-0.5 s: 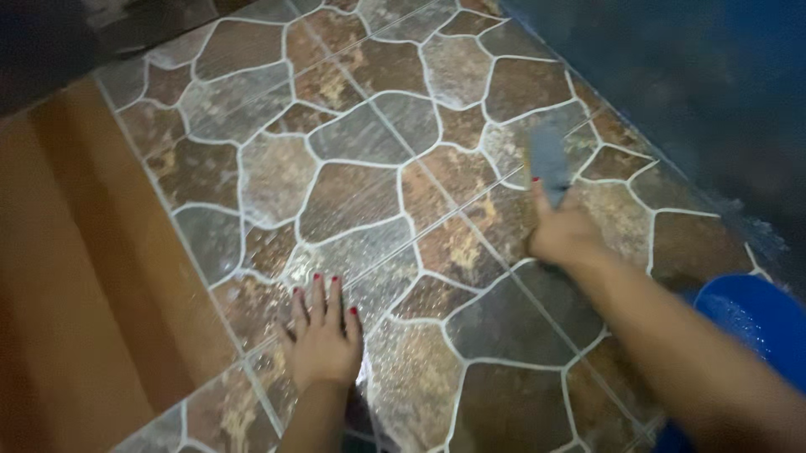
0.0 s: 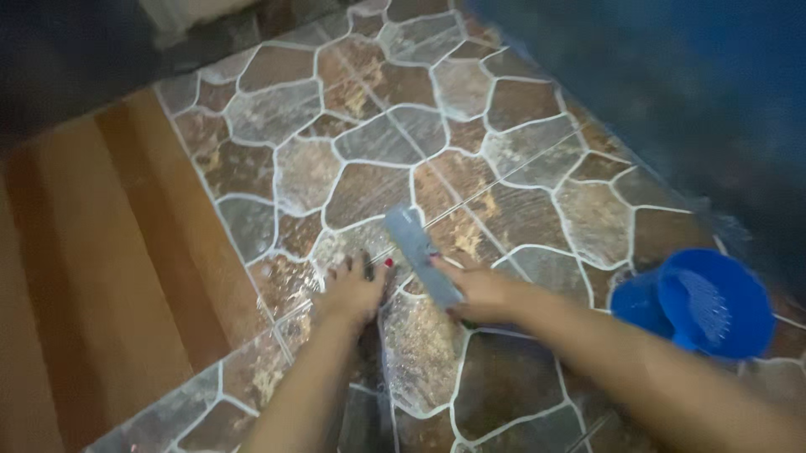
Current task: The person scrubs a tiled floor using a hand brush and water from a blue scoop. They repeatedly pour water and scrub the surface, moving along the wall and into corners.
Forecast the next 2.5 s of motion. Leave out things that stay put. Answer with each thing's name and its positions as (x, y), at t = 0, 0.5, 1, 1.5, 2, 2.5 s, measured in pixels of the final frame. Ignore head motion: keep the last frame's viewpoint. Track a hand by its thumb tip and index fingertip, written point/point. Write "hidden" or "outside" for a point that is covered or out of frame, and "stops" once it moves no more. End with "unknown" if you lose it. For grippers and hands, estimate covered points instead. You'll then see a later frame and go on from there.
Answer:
gray hand scrub brush: (421, 255) (426, 251) (424, 245) (417, 269) (529, 338) (547, 364)
blue plastic water scoop: (699, 308) (699, 308) (627, 246) (454, 188) (447, 183) (447, 183)
left hand: (389, 266)/(360, 247) (463, 304)/(422, 249) (470, 297)/(448, 263) (443, 337)/(421, 291) (546, 380)/(502, 320) (477, 325)/(483, 316)
right hand: (455, 309)/(435, 254) (680, 349)/(671, 368) (617, 298)/(622, 293) (470, 226)/(470, 218) (547, 364)/(579, 332) (556, 431)/(558, 376)

